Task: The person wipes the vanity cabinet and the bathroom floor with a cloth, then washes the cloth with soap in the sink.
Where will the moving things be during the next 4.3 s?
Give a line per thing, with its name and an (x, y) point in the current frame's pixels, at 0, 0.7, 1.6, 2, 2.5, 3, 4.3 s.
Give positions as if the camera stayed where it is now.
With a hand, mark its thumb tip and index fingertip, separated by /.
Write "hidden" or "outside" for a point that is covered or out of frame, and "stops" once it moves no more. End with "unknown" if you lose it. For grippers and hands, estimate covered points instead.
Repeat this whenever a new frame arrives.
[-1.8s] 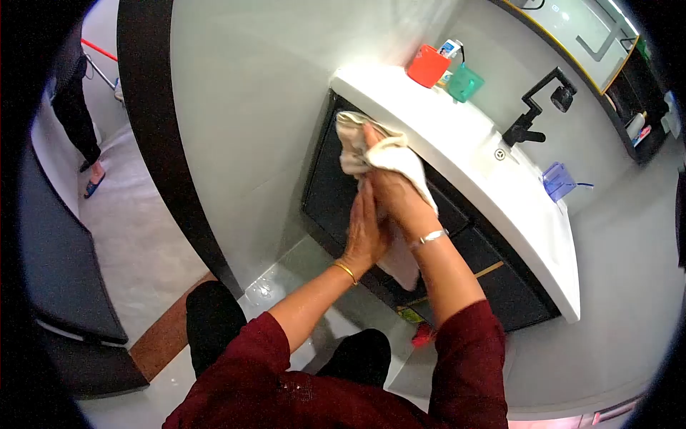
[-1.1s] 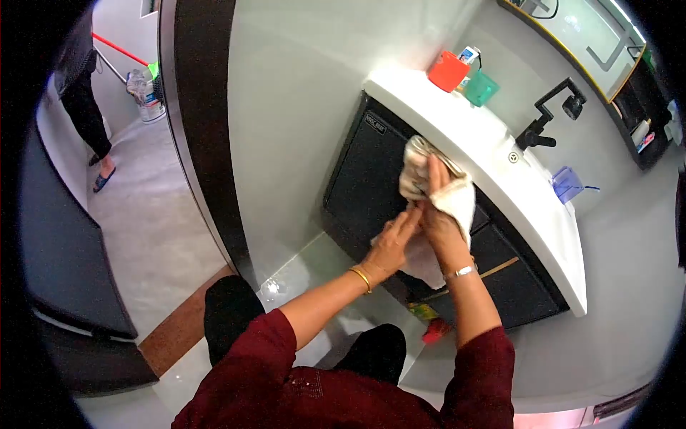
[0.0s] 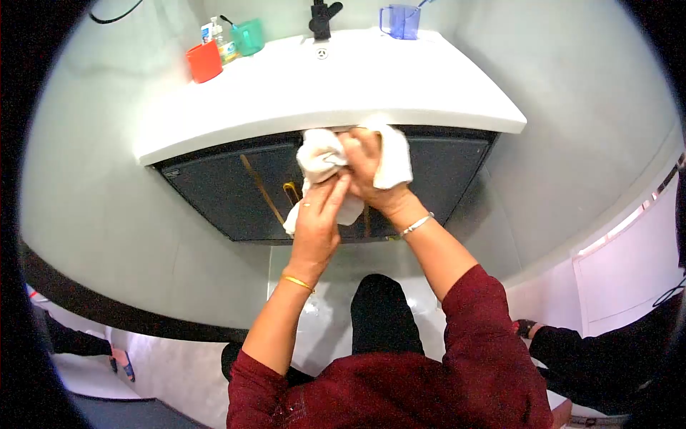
white cloth: (343, 166) (349, 214) (314, 190) (274, 165) (297, 203) (321, 293) (268, 193)
left hand: (329, 211)/(348, 175) (344, 246)/(357, 222) (312, 236)/(318, 210) (296, 205)/(289, 186) (307, 229)/(308, 221) (317, 286)/(308, 268) (271, 189)/(263, 189)
right hand: (344, 166)/(344, 137) (365, 217)/(367, 207) (328, 195)/(334, 177) (293, 174)/(283, 159) (309, 215)/(306, 198) (326, 261)/(327, 256) (424, 100)/(419, 93)

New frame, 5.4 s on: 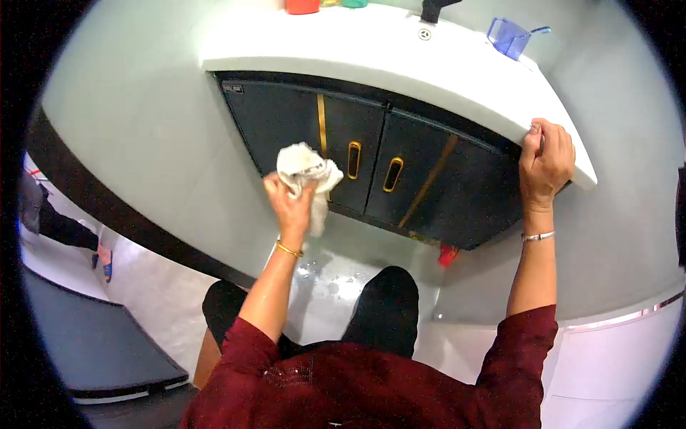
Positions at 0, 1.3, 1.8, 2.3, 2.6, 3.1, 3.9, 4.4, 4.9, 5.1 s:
white cloth: (308, 175) (266, 113) (302, 127) (311, 193) (273, 114) (302, 209) (339, 217) (468, 259) (495, 233) (455, 257)
left hand: (313, 182)/(292, 173) (257, 105)/(234, 108) (313, 140)/(278, 136) (282, 181)/(281, 181) (243, 88)/(224, 92) (293, 195)/(298, 193) (339, 162)/(345, 140) (371, 81)/(359, 63) (375, 88)/(363, 69) (373, 87)/(358, 66)
right hand: (536, 125)/(537, 124) (534, 120)/(535, 119) (540, 121)/(534, 115) (535, 124)/(532, 117) (533, 118)/(528, 112) (536, 124)/(530, 119) (355, 202)/(347, 199) (489, 255)/(487, 254) (481, 228)/(509, 237) (448, 254)/(467, 261)

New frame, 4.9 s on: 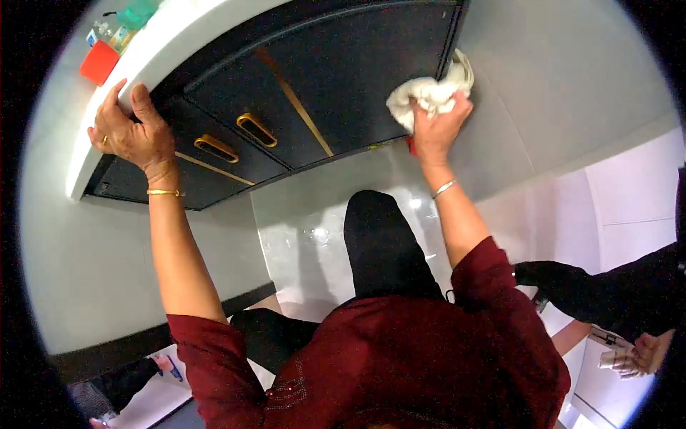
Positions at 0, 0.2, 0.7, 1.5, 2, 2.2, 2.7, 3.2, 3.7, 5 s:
white cloth: (431, 94) (415, 144) (416, 150) (440, 68) (415, 164) (401, 186) (366, 221) (360, 258) (358, 257) (105, 406)
dark cabinet door with gold handle: (191, 163) (191, 163) (191, 163) (191, 163) (191, 163) (191, 163) (188, 175) (175, 237) (174, 241) (107, 214)
left hand: (141, 83)/(126, 79) (143, 82)/(125, 79) (146, 85)/(126, 81) (148, 78)/(129, 75) (156, 78)/(130, 70) (178, 127)/(151, 137) (238, 208)/(220, 207) (193, 301)/(184, 288) (185, 301)/(174, 289) (189, 326)/(158, 325)
right hand: (411, 98)/(453, 90) (405, 145)/(432, 140) (418, 129)/(439, 130) (439, 55)/(470, 45) (403, 164)/(413, 152) (396, 176)/(402, 161) (364, 220)/(360, 196) (358, 263)/(353, 245) (357, 264)/(352, 247) unknown

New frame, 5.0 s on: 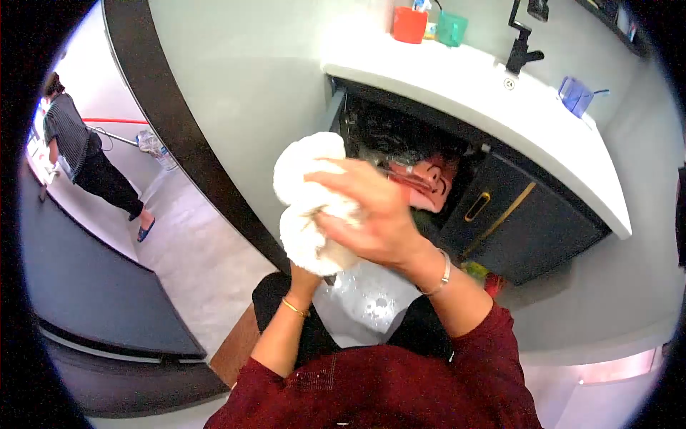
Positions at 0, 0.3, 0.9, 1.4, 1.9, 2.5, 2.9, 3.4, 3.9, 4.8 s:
white cloth: (316, 202) (330, 104) (320, 127) (319, 178) (356, 293) (350, 218) (336, 280) (371, 226) (393, 250) (341, 243)
dark cabinet door with gold handle: (331, 131) (329, 182) (325, 192) (308, 196) (317, 200) (323, 194) (327, 193) (318, 188) (323, 195) (325, 195)
left hand: (327, 239)/(306, 215) (338, 246)/(309, 223) (335, 247)/(308, 224) (323, 251)/(309, 223) (298, 248)/(295, 229) (305, 252)/(301, 232) (302, 243)/(308, 236) (278, 234)/(288, 226) (287, 238)/(289, 231) (283, 242)/(289, 228)
right hand: (325, 217)/(316, 177) (333, 96)/(336, 84) (324, 129)/(328, 118) (322, 192)/(332, 176) (356, 277)/(359, 273) (348, 203)/(360, 204) (334, 261)/(343, 261) (380, 219)/(369, 216) (400, 236)/(389, 233) (338, 231)/(334, 236)

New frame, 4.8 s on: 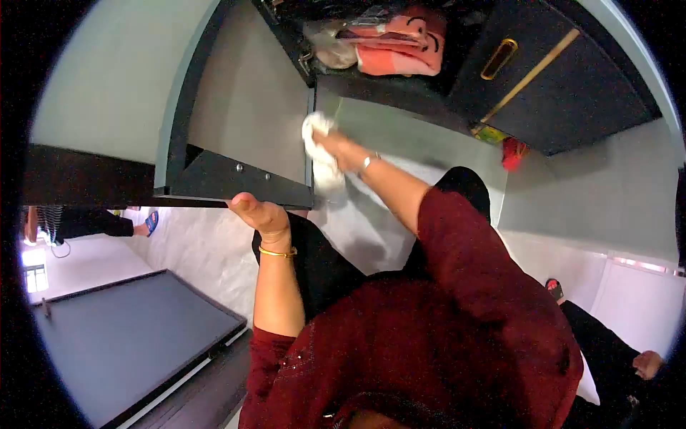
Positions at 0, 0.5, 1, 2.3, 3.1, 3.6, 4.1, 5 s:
white cloth: (320, 148) (243, 125) (315, 169) (228, 122) (400, 176) (398, 174) (345, 184) (536, 69)
dark cabinet door with gold handle: (247, 107) (238, 99) (246, 95) (233, 96) (248, 88) stops
dark cabinet door with gold handle: (541, 80) (541, 80) (541, 80) (541, 80) (541, 80) (541, 80) (558, 75) (590, 139)
left hand: (232, 198)/(236, 170) (208, 212)/(224, 149) (210, 200)/(221, 160) (193, 197)/(205, 159) (341, 197)/(336, 186) (413, 188)/(409, 175) (323, 174)/(344, 156) (526, 121)/(527, 81)
right hand: (310, 136)/(309, 143) (244, 151)/(230, 127) (310, 161)/(317, 154) (207, 147)/(214, 113) (388, 177)/(384, 162) (436, 180)/(438, 178) (489, 33)/(513, 38) (539, 180)/(559, 179)

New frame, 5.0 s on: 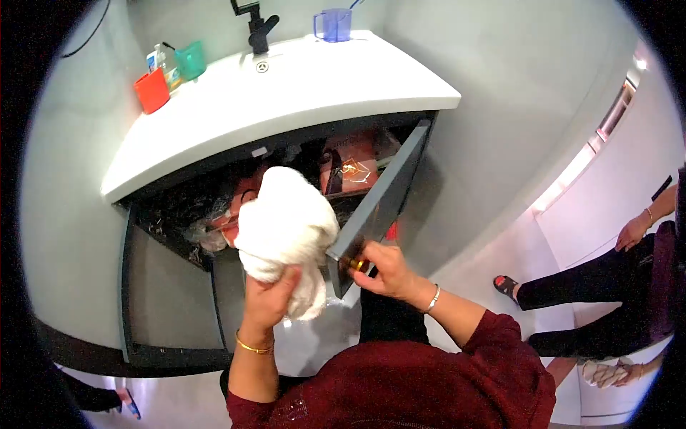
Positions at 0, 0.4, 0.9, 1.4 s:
white cloth: (286, 231) (406, 228) (445, 152) (419, 129)
dark cabinet door with gold handle: (381, 209) (417, 184) (429, 227) (427, 218)
left hand: (293, 267)/(287, 240) (415, 279)/(422, 262) (455, 181)/(445, 173) (440, 139)/(427, 137)
right hand: (352, 272)/(365, 260) (403, 291)/(403, 266) (444, 290)/(445, 278) (447, 289)/(450, 276)

